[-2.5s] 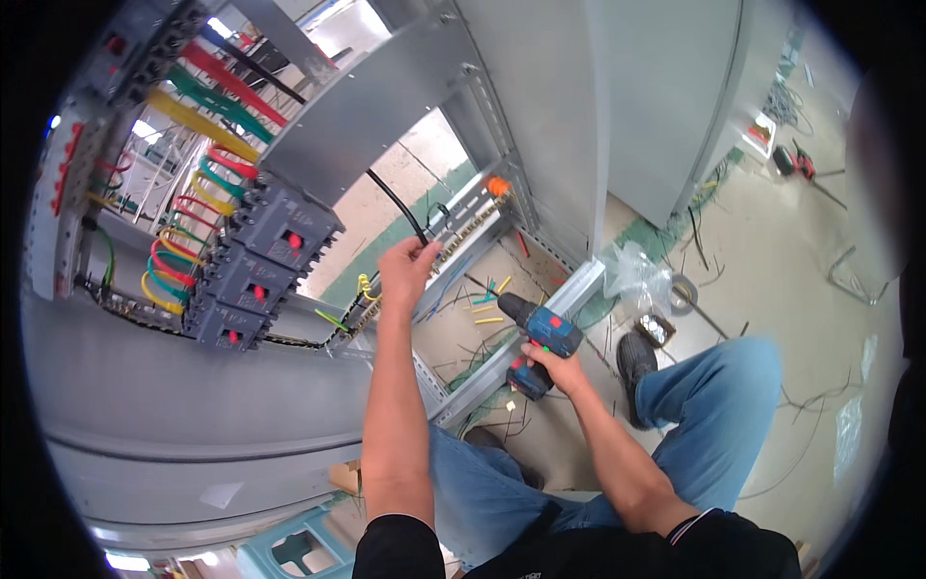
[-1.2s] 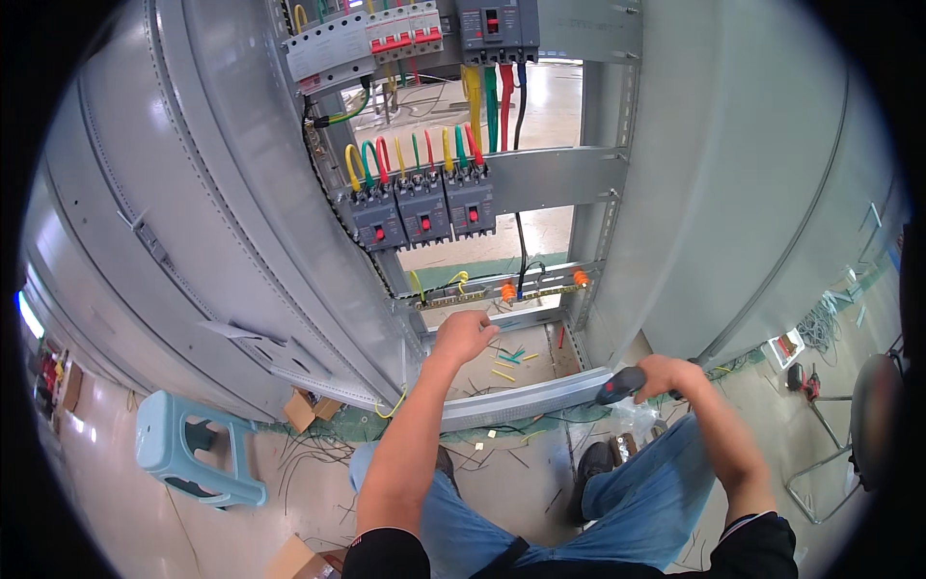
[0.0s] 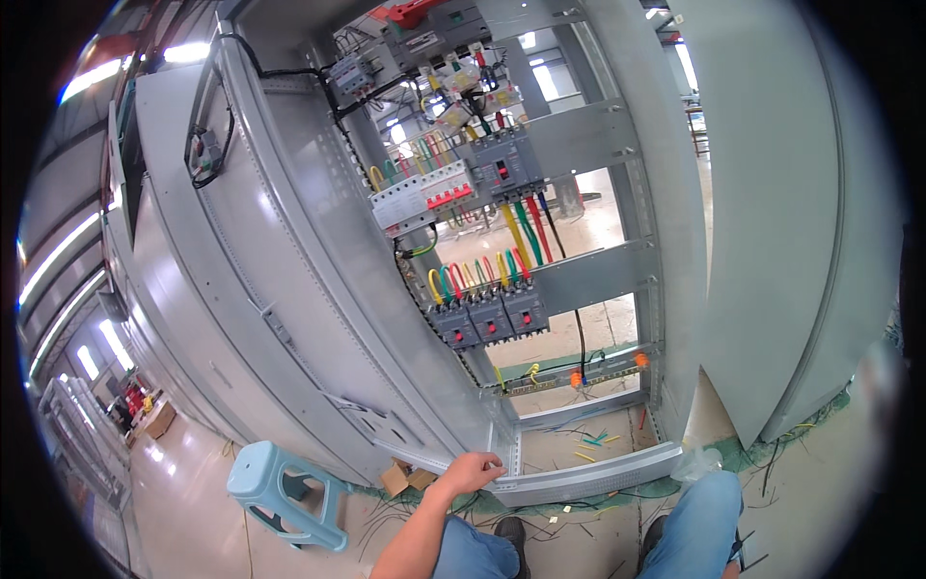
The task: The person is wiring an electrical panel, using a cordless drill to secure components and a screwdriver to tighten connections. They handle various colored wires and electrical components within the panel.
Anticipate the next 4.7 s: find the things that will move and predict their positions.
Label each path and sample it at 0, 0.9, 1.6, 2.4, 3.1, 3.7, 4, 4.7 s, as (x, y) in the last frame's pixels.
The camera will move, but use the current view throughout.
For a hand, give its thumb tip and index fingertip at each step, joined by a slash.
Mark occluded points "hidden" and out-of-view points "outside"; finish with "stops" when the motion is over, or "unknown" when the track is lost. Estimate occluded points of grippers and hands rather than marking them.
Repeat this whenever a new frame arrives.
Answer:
large open cardboard box of parts: (353, 575) (353, 575) outside outside (417, 546) hidden hidden hidden
left hand: (505, 471)/(500, 465) (463, 572)/(458, 563) outside outside/(458, 578) (465, 517)/(463, 512) (467, 513)/(472, 509) (461, 515)/(470, 512) (433, 530)/(447, 525)
right hand: (729, 552)/(732, 556) (729, 471)/(724, 476) (725, 431)/(712, 446) (715, 450)/(702, 459) (693, 443)/(682, 452) (725, 456)/(711, 462) (727, 454)/(714, 459) (699, 434)/(690, 440)

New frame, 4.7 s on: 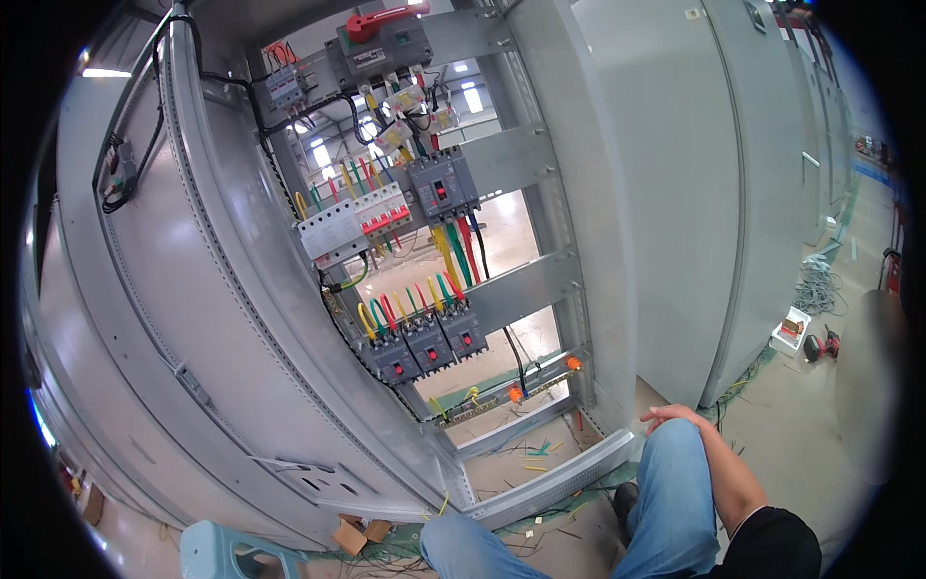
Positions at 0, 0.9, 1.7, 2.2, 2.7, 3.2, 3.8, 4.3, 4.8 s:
stack of black insulating plates: hidden hidden hidden (417, 470) (428, 475) (434, 472) (444, 469) (456, 465) (453, 465)
left hand: (419, 578)/(430, 570) outside outside (395, 462)/(421, 444) (412, 462)/(436, 449) (417, 460)/(442, 447) (431, 455)/(455, 443) (444, 453)/(468, 441) (438, 450)/(461, 439)
right hand: (652, 411)/(643, 421) (657, 410)/(646, 420) (646, 417)/(639, 418) (506, 215)/(510, 206) (426, 142)/(440, 145) (424, 133)/(437, 137) (402, 156)/(415, 153) (400, 156)/(416, 153) (397, 131)/(395, 136)

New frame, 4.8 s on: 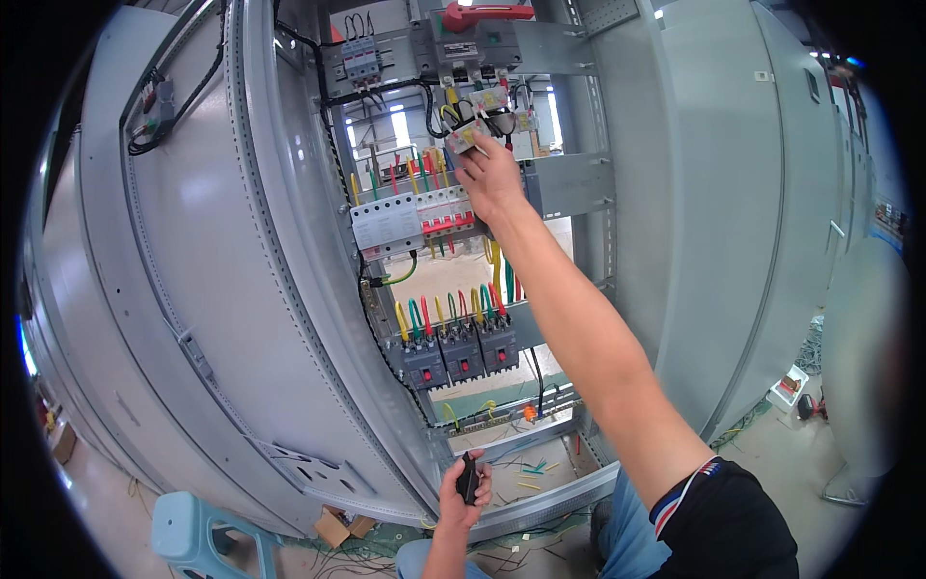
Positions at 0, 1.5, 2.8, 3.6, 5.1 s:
stack of black insulating plates: (467, 479) (509, 459) (503, 479) (498, 470) (508, 468)
black insulating plate: hidden hidden (526, 445) (529, 149) hidden
left hand: (455, 463)/(479, 454) (496, 443)/(520, 430) (506, 452)/(506, 456) (486, 442)/(503, 451) (494, 441)/(513, 449)
right hand: (475, 133)/(466, 137) (524, 480)/(516, 440) (521, 444)/(519, 443) (534, 149)/(542, 152) (509, 90)/(542, 69)

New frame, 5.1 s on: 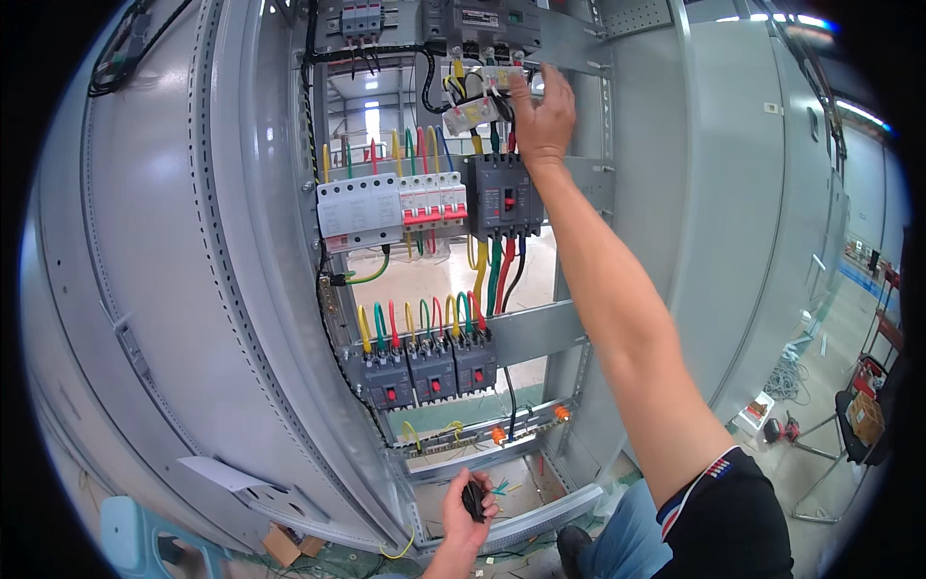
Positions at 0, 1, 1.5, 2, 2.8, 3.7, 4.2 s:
right hand: (514, 73)/(549, 60) (520, 141)/(523, 144) (501, 149)/(504, 152) (512, 147)/(510, 150) (506, 151)/(507, 152) (500, 147)/(500, 147) (506, 149)/(507, 145)

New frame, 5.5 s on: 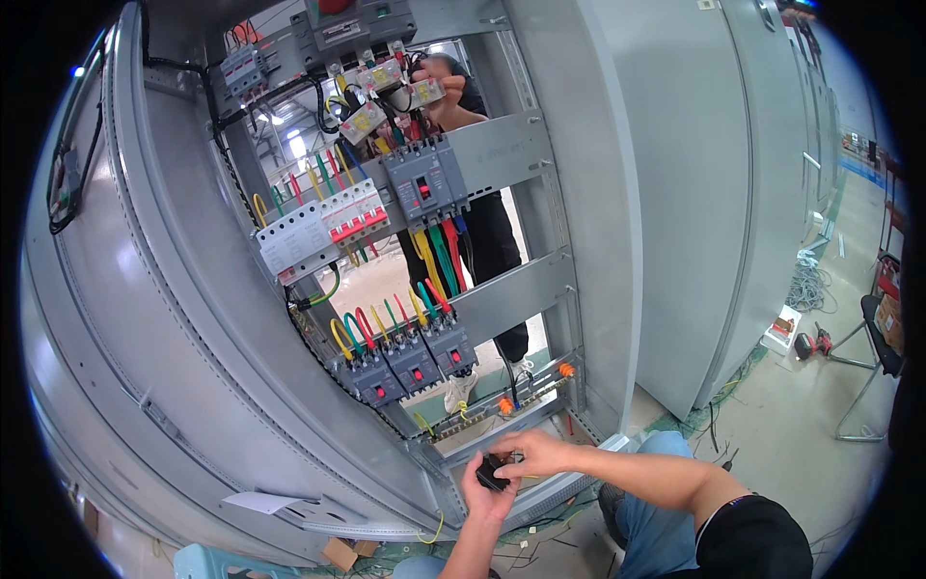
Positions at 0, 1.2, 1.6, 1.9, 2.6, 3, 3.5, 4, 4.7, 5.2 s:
stack of black insulating plates: (492, 472) (468, 462) (465, 459) (416, 478) (399, 485) (406, 483) (424, 492) (447, 483) stops
black insulating plate: hidden (485, 427) (476, 462) (468, 488) (497, 485) (501, 494) (482, 469) (415, 142) (408, 128) (407, 123)
left hand: (475, 452)/(495, 450) (484, 447)/(478, 444) (482, 444)/(477, 443) (395, 453)/(413, 453) (382, 481)/(403, 471) (389, 481)/(413, 474) (406, 468)/(420, 463) (431, 453)/(444, 454) stops
right hand: (500, 471)/(492, 453) (497, 438)/(508, 432) (476, 330)/(481, 339) (513, 391)/(522, 399) (509, 490)/(507, 480) (504, 490)/(502, 486) (487, 472)/(486, 463) (434, 136)/(453, 147) (426, 133)/(442, 137) (417, 134)/(433, 135)

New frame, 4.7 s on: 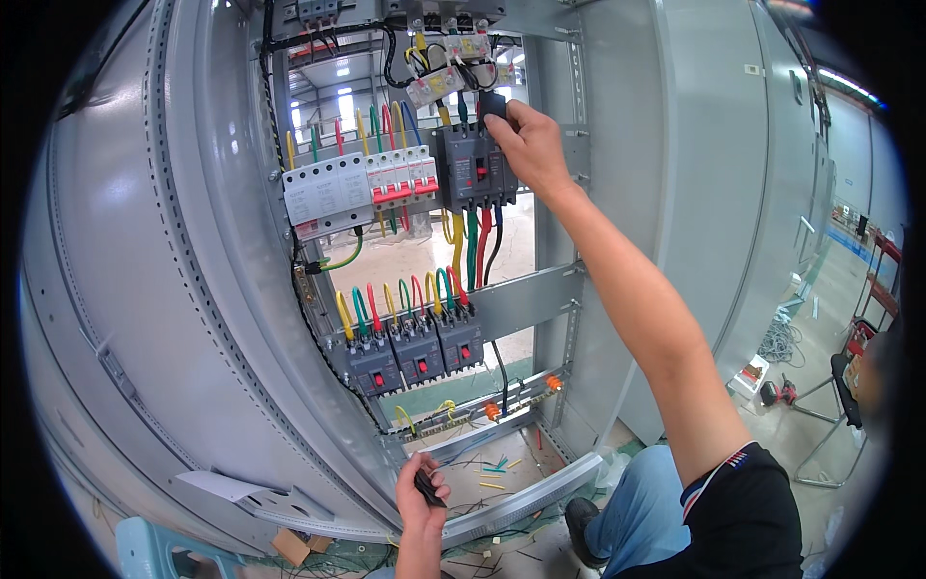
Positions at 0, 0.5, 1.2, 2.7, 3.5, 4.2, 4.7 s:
stack of black insulating plates: (428, 488) (434, 488) (446, 483) (435, 491) (450, 490) (455, 496) (465, 490)
left hand: (413, 456)/(426, 458) (420, 456)/(432, 457) (425, 454)/(437, 455) (422, 460)/(435, 460) (440, 456)/(448, 459) (445, 462)/(457, 461) (457, 457)/(467, 460)
right hand: (492, 118)/(504, 127) (479, 117)/(490, 123) (475, 33)/(513, 5) (504, 80)/(520, 86) (490, 105)/(517, 110) (486, 118)/(497, 117) (477, 123)/(489, 125)

